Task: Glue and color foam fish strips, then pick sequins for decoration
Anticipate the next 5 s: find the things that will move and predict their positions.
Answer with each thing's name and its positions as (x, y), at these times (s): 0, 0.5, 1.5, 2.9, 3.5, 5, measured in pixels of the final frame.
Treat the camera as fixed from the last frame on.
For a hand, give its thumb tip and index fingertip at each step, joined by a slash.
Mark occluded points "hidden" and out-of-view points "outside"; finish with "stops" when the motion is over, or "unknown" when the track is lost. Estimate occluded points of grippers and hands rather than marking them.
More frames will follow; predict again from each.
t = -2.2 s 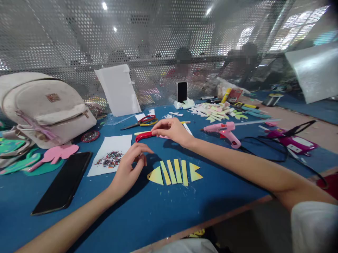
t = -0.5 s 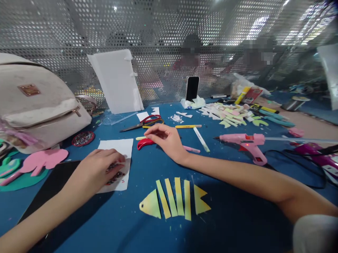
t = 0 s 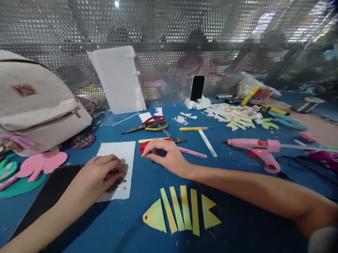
left hand: (123, 170)/(121, 174) (122, 166)/(118, 168) (140, 184)/(139, 177) (141, 183)/(137, 174) (139, 183)/(138, 175) (139, 182)/(137, 186)
right hand: (146, 154)/(143, 157) (145, 157)/(142, 161) (145, 176)/(145, 179) (145, 178)/(146, 181) stops

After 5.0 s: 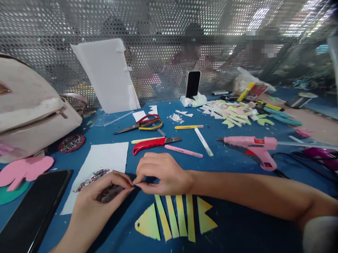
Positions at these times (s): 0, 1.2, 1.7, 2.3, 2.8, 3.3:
left hand: (130, 187)/(128, 192) (132, 184)/(126, 186) (131, 185)/(125, 186) (132, 184)/(127, 185) (132, 184)/(127, 185) (130, 186)/(130, 188)

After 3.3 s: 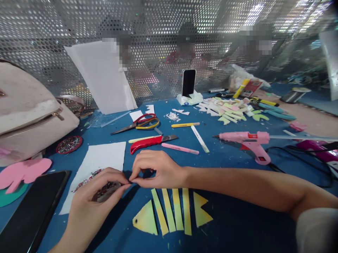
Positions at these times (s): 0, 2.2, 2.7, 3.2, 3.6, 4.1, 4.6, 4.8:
thin clear beading thread: (129, 182) (128, 173) (129, 172) (128, 172) (128, 176) hidden hidden hidden
right hand: (132, 180)/(133, 181) (131, 172)/(131, 172) (130, 173)/(132, 172) (130, 173)/(132, 172) (131, 178)/(131, 177) (137, 152)/(131, 161) (141, 146)/(133, 170) (141, 143)/(131, 160)

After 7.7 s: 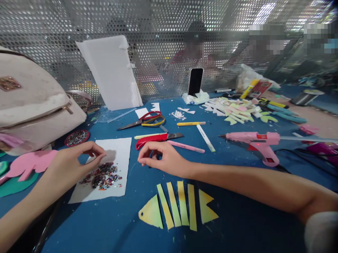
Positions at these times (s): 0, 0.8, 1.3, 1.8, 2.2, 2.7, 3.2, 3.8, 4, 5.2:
thin clear beading thread: (135, 164) (137, 176) (138, 174) (137, 174) (137, 174) (137, 173) (137, 168) (137, 167) (137, 167) (138, 177)
left hand: (102, 157)/(102, 156) (132, 182)/(129, 183) (132, 182)/(127, 184) (131, 182)/(126, 182) (131, 181)/(127, 184) (131, 181)/(128, 184) (139, 199)/(142, 204) (139, 202)/(139, 209) (139, 198)/(138, 207) (128, 182)/(123, 177)
right hand: (139, 161)/(140, 162) (143, 170)/(145, 174) (145, 167)/(147, 171) (145, 167)/(147, 171) (145, 166)/(146, 171) (145, 166)/(146, 171) (144, 163)/(146, 167) (144, 163)/(147, 166) (144, 163)/(146, 167) (146, 169)/(148, 174)

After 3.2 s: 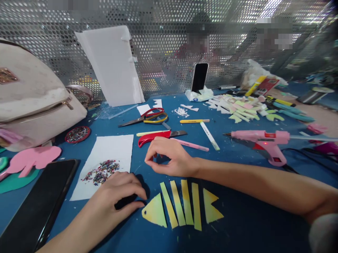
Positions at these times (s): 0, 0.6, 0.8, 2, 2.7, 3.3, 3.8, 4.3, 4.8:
thin clear beading thread: (141, 167) (141, 165) (141, 165) (142, 175) (141, 176) (143, 172) (142, 167) stops
left hand: (142, 198)/(145, 203) (143, 200)/(142, 208) (143, 197)/(141, 205) (131, 181)/(126, 176) (132, 181)/(127, 175) (119, 172)/(115, 163) (117, 169)/(117, 173) (116, 171)/(114, 177) (109, 176)/(111, 176)
right hand: (148, 161)/(150, 166) (148, 162)/(150, 165) (148, 161)/(150, 165) (150, 167)/(152, 173) (150, 166)/(152, 172) (150, 165)/(153, 171) stops

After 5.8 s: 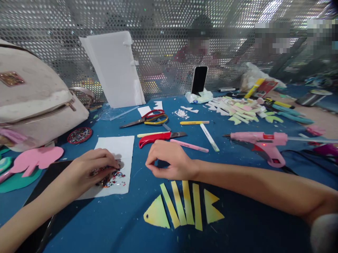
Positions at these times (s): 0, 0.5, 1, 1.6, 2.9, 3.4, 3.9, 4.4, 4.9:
left hand: (114, 169)/(119, 170) (118, 167)/(116, 171) (113, 166)/(113, 166) (114, 165)/(113, 166) unknown

